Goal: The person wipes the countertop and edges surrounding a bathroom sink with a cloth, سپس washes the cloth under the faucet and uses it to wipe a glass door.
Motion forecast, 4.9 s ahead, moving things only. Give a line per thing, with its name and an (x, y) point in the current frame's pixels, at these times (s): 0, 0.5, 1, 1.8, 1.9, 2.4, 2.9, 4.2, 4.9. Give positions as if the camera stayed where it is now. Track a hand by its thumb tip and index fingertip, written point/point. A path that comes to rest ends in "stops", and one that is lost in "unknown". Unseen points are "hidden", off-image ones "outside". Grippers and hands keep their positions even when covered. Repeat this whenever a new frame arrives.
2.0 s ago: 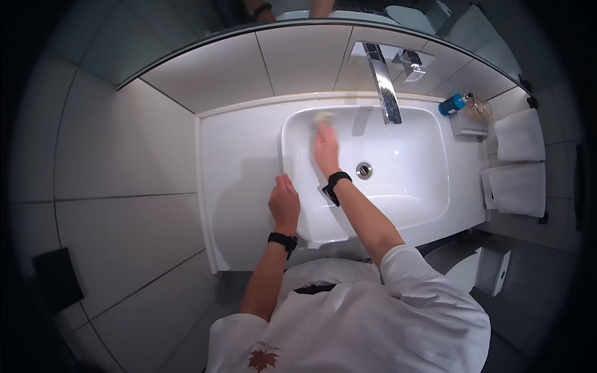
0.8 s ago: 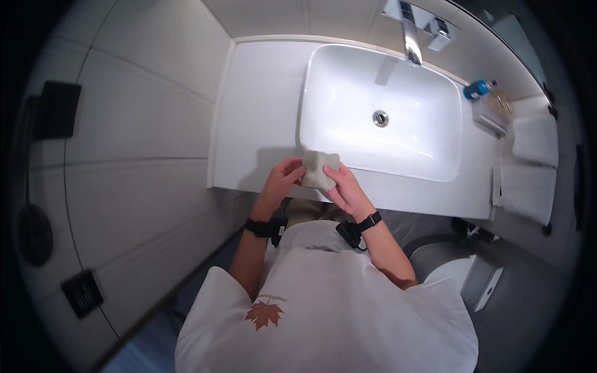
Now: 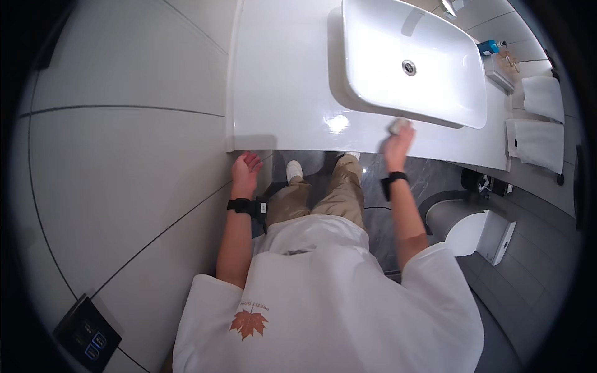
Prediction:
small beige cloth: (398, 127) (354, 130) (276, 86) (298, 31) (296, 33) (291, 17) (271, 28) (251, 56) (260, 14)
left hand: (243, 155)/(248, 151) (247, 145)/(255, 145) (254, 154)/(254, 158) (261, 88)/(259, 75) (262, 91)/(260, 78) stops
right hand: (396, 136)/(399, 119) (358, 145)/(355, 119) (290, 94)/(269, 76) (306, 41)/(298, 22) (305, 44)/(296, 24) (298, 28)/(288, 10) (280, 38)/(268, 23) (263, 59)/(245, 48) (269, 17)/(254, 6)

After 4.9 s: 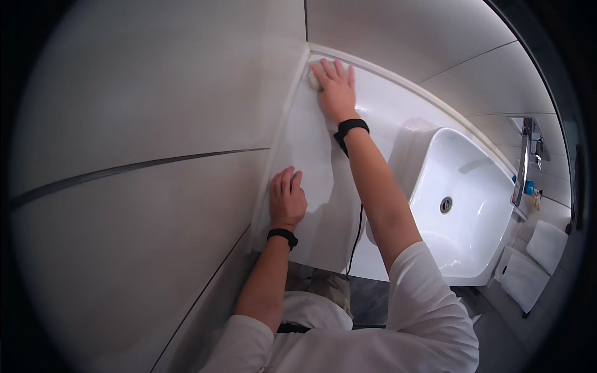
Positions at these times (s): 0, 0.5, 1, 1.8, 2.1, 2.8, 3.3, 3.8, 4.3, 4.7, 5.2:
small beige cloth: (317, 79) (322, 97) (324, 106) (333, 203) (378, 132) (339, 240) (374, 312) (345, 320) (401, 304) (467, 275) (466, 242)
left hand: (297, 187)/(299, 173) (294, 187)/(296, 173) (291, 187)/(294, 172) (292, 184)/(294, 170) (296, 182)/(299, 168) (278, 170)/(280, 157) (282, 139)/(280, 134) (404, 265)/(398, 264) (455, 276)/(449, 273) (477, 244)/(468, 242) (468, 247)/(459, 252)
right hand: (326, 86)/(314, 64) (329, 107)/(322, 85) (331, 122)/(322, 97) (336, 212)/(332, 190) (377, 147)/(384, 125) (332, 252)/(339, 239) (368, 319)/(370, 314) (344, 326)/(339, 324) (404, 302)/(403, 298) (461, 277)/(470, 272) (463, 252)/(464, 242)

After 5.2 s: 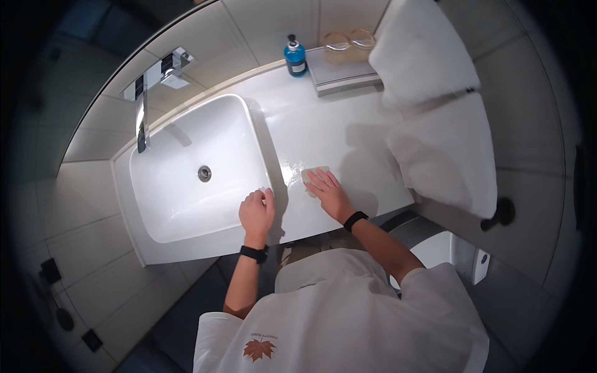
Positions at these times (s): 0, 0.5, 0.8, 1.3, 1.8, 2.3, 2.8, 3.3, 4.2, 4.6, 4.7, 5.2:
small beige cloth: (313, 180) (259, 88) (265, 96) (244, 90) (231, 90) (207, 104) (276, 108) (286, 158) (279, 92) (297, 166) (303, 119) (335, 133)
left hand: (271, 191)/(267, 202) (272, 196)/(269, 206) (268, 195)/(267, 205) (272, 197)/(270, 207) (271, 201)/(270, 210) (272, 205)/(270, 212) (270, 207)/(270, 213) (266, 207)/(265, 212) (267, 201)/(266, 206) (265, 197)/(265, 204) stops
right hand: (324, 192)/(308, 182) (256, 101)/(249, 95) (275, 109)/(263, 103) (255, 98)/(241, 95) (244, 89)/(227, 92) (220, 114)/(215, 117) (283, 114)/(273, 112) (287, 169)/(281, 162) (291, 102)/(274, 94) (314, 165)/(298, 164) (320, 125)/(298, 116) (345, 143)/(329, 134)

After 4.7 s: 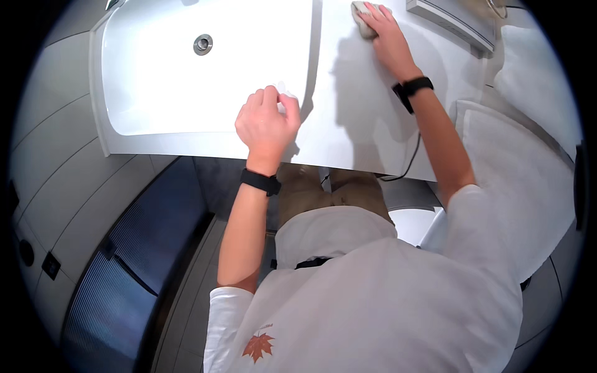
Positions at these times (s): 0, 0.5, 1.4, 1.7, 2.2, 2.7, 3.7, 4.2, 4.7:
small beige cloth: (366, 19) (398, 55) (423, 107) (439, 101) (413, 111) (414, 131) (330, 128) (317, 112) (430, 84)
right hand: (385, 36)/(360, 12) (403, 72)/(391, 52) (426, 126)/(422, 99) (436, 113)/(443, 92) (407, 119)/(409, 104) (415, 146)/(407, 134) (348, 147)/(330, 141) (323, 130)/(308, 123) (426, 90)/(430, 76)

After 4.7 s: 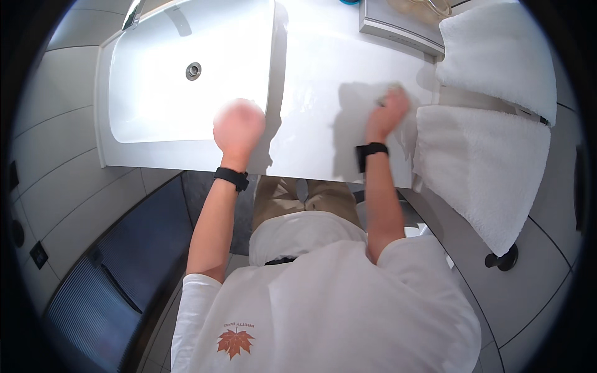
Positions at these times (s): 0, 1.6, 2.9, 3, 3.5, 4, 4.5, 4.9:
small beige cloth: (390, 95) (421, 73) (333, 16) (332, 16) (335, 15) (333, 102) (318, 84) (322, 45)
left hand: (249, 109)/(246, 119) (305, 100)/(306, 89) (308, 100)/(308, 88) (308, 99)/(308, 87) (310, 100)/(309, 88) (308, 97)/(307, 85) (300, 103)/(301, 92) (228, 182)/(226, 178)
right hand: (387, 101)/(389, 88) (418, 83)/(420, 68) (336, 31)/(328, 15) (336, 30)/(328, 14) (336, 24)/(330, 10) (338, 119)/(329, 103) (329, 99)/(314, 85) (326, 61)/(312, 42)

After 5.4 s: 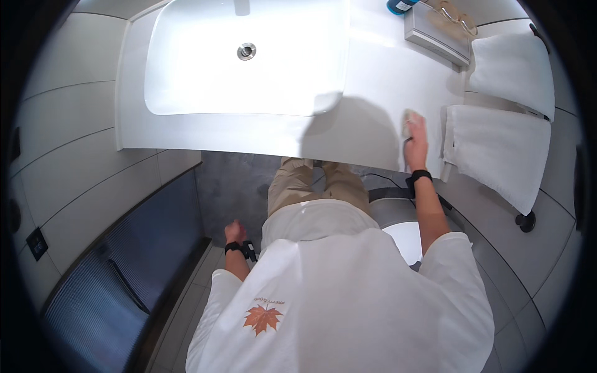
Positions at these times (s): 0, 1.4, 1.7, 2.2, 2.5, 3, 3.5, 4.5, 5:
small beige cloth: (409, 124) (417, 166) (371, 163) (214, 122) (246, 117) (173, 123) (225, 123) (173, 115) (264, 124)
left hand: (237, 219)/(241, 224) (253, 164)/(258, 170) (242, 188)/(247, 192) (212, 224)/(217, 226) (237, 243)/(241, 246) (191, 226)/(197, 228) (171, 192)/(175, 194) (166, 170)/(170, 174) (162, 147)/(169, 156)
right hand: (413, 136)/(408, 120) (415, 182)/(413, 167) (380, 175)/(371, 171) (225, 128)/(211, 126) (265, 123)/(242, 120) (183, 130)/(174, 128) (240, 130)/(231, 130) (192, 123)/(178, 113) (247, 135)/(248, 119)

